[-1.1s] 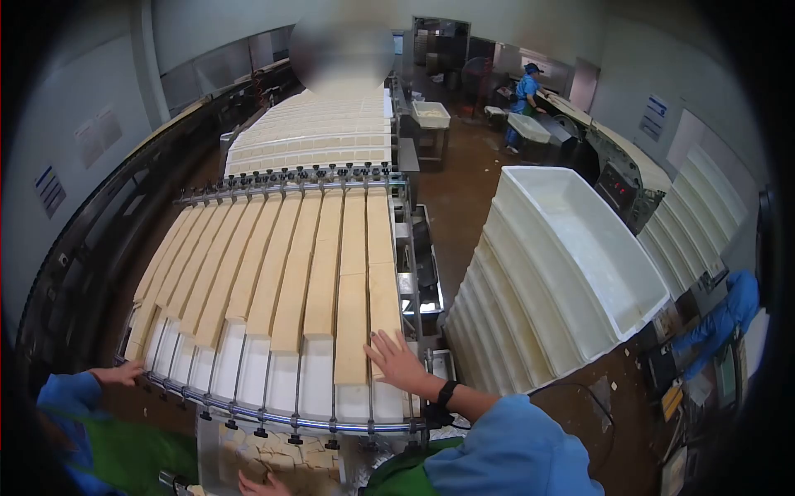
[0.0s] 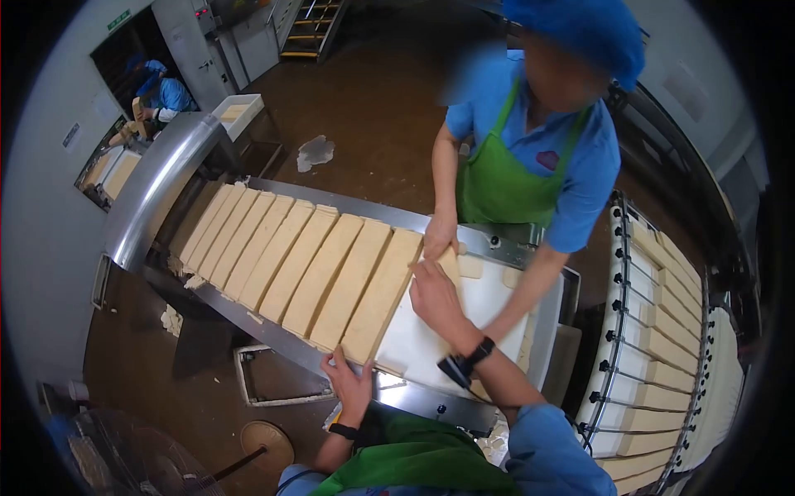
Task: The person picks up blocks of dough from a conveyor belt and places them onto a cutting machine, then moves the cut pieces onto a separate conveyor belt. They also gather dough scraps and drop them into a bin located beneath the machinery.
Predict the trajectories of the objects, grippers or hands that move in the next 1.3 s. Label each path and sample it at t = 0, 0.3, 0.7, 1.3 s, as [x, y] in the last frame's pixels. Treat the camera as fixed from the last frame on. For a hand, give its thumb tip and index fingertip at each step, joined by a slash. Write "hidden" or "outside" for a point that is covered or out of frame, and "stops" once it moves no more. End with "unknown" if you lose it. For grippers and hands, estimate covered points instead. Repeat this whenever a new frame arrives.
long pale dough block: [383, 295] [384, 294] [403, 299] [465, 345]
left hand: [371, 365]/[337, 347] [378, 353]/[346, 333] [389, 353]/[363, 328] [408, 351]/[408, 324]
right hand: [418, 284]/[415, 272] [407, 250]/[411, 239] [429, 266]/[443, 253] [502, 345]/[526, 336]

